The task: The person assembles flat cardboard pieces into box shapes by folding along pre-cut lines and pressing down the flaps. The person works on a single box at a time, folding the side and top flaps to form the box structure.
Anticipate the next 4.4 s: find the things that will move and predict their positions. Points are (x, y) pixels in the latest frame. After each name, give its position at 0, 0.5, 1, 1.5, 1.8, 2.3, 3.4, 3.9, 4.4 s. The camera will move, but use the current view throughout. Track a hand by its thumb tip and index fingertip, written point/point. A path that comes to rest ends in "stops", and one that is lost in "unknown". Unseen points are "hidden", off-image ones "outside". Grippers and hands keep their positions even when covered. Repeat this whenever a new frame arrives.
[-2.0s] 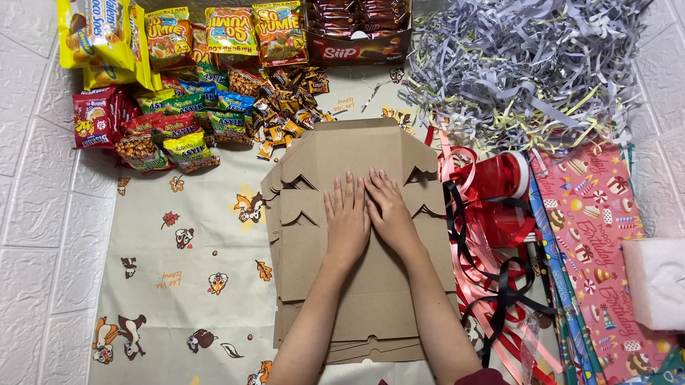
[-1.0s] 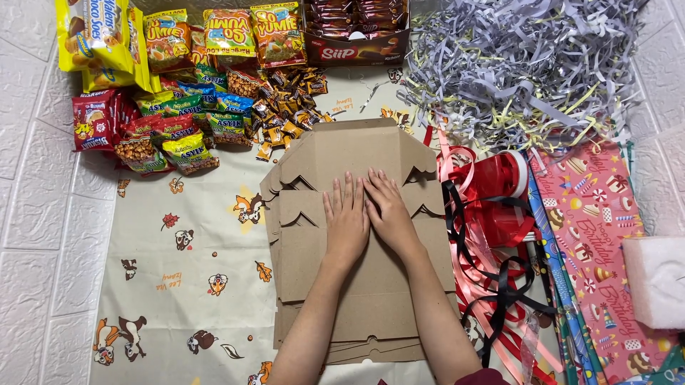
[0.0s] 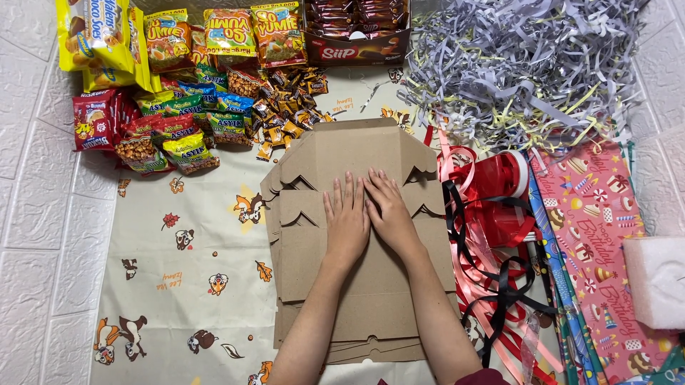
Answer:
flat brown cardboard box blank with red patterned underside: (362, 228) (362, 228) (362, 228) (362, 228) (362, 228) (362, 228) (362, 228) (365, 229) (355, 213)
right hand: (367, 203)/(361, 180) (366, 203)/(362, 181) (367, 203)/(361, 180) (367, 203)/(361, 181) (366, 203)/(361, 181) (367, 203)/(361, 180) (375, 199)/(367, 182) (400, 182)/(423, 172) (399, 161)/(398, 150)

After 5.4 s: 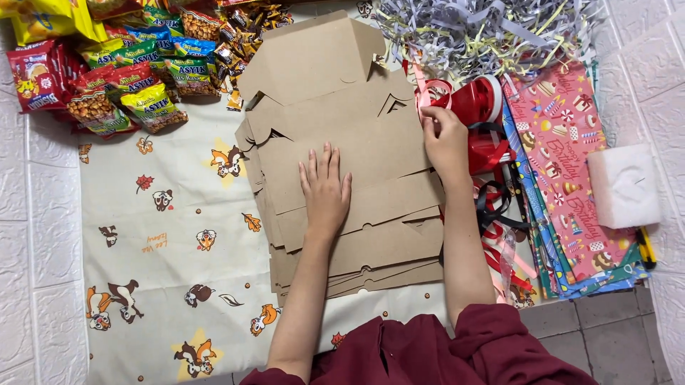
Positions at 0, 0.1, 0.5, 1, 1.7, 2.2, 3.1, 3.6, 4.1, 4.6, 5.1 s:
flat brown cardboard box blank with red patterned underside: (340, 123) (341, 123) (340, 121) (336, 115) (337, 115) (337, 114) (335, 111) stops
left hand: (350, 176)/(337, 150) (350, 176)/(337, 150) (350, 175)/(337, 150) (345, 163)/(333, 136) (346, 161)/(333, 136) (374, 184)/(334, 135) stops
right hand: (427, 121)/(421, 108) (435, 122)/(430, 107) (447, 154)/(439, 143) (416, 170)/(417, 165) (393, 186)/(386, 187) (399, 175)/(389, 174) (392, 189)/(399, 183) (395, 198)/(402, 185) (394, 206)/(402, 187) stops

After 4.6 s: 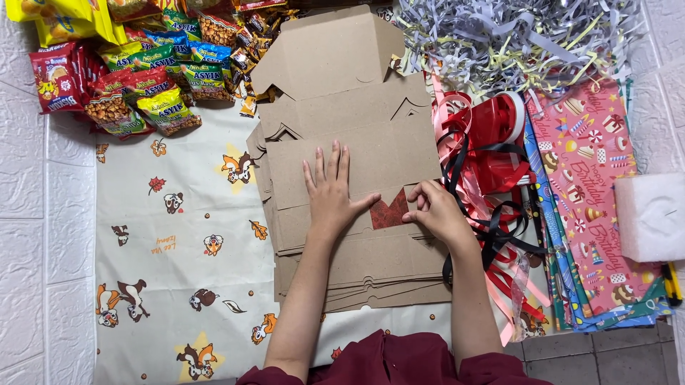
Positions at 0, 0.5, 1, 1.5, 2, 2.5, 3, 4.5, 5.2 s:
right hand: (404, 222)/(411, 202) (404, 221)/(409, 201) (404, 220)/(408, 202) (412, 200)/(435, 167) (406, 195)/(425, 162) (376, 205)/(381, 174) (375, 207)/(374, 178) (381, 197)/(387, 170) (382, 178)/(385, 155)

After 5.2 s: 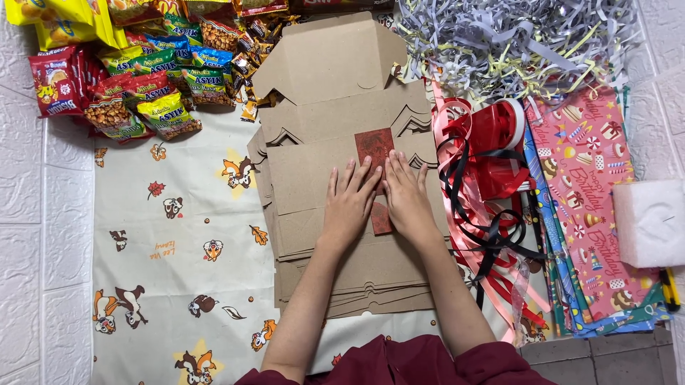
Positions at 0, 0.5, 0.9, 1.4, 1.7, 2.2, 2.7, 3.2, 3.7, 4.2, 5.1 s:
flat brown cardboard box blank with red patterned underside: (346, 128) (346, 129) (345, 129) (346, 130) (345, 129) (345, 130) (343, 133) (346, 141) stops
left hand: (375, 193)/(383, 170) (375, 193)/(382, 173) (374, 193)/(381, 173) (374, 193)/(372, 170) (372, 193)/(367, 165) (366, 190)/(367, 166) (347, 186)/(350, 164) (362, 189)/(362, 162) stops
right hand: (383, 183)/(386, 161) (378, 166)/(383, 145) (377, 162)/(382, 139) (376, 165)/(382, 139) (376, 167)/(378, 143) (372, 177)/(376, 142) (359, 175)/(374, 146) (365, 182)/(377, 156) stops

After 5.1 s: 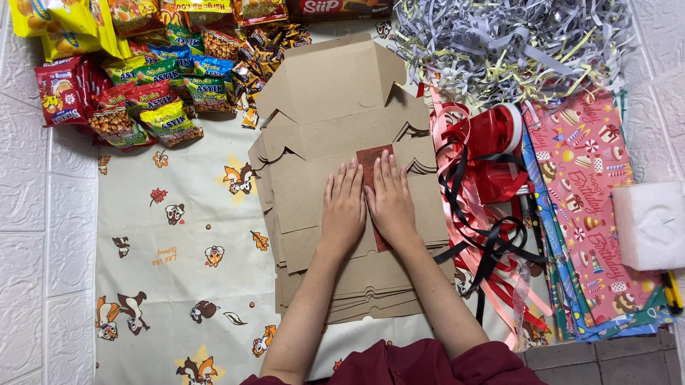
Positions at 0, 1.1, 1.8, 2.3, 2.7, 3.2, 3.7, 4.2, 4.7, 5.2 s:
right hand: (365, 188)/(376, 160) (367, 187)/(376, 160) (394, 168)/(402, 139) (407, 154)/(421, 123) (399, 152)/(410, 120) (409, 128)/(414, 105) (384, 144)/(382, 112) (375, 162)/(367, 129) (366, 166)/(368, 131) (367, 168)/(370, 128)

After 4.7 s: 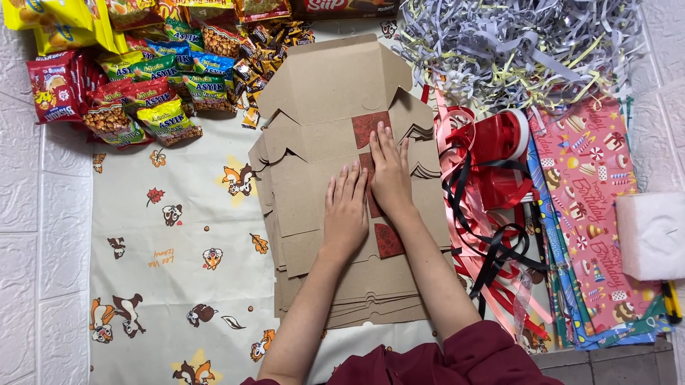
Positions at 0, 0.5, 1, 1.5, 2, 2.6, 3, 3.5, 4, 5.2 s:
right hand: (368, 169)/(371, 134) (368, 171)/(373, 131) (377, 167)/(373, 131) (384, 162)/(373, 131) (384, 160)/(372, 131) (384, 160)/(372, 131) (361, 158)/(375, 128) (358, 155)/(377, 124) (358, 151)/(376, 121) (370, 171)/(381, 148)

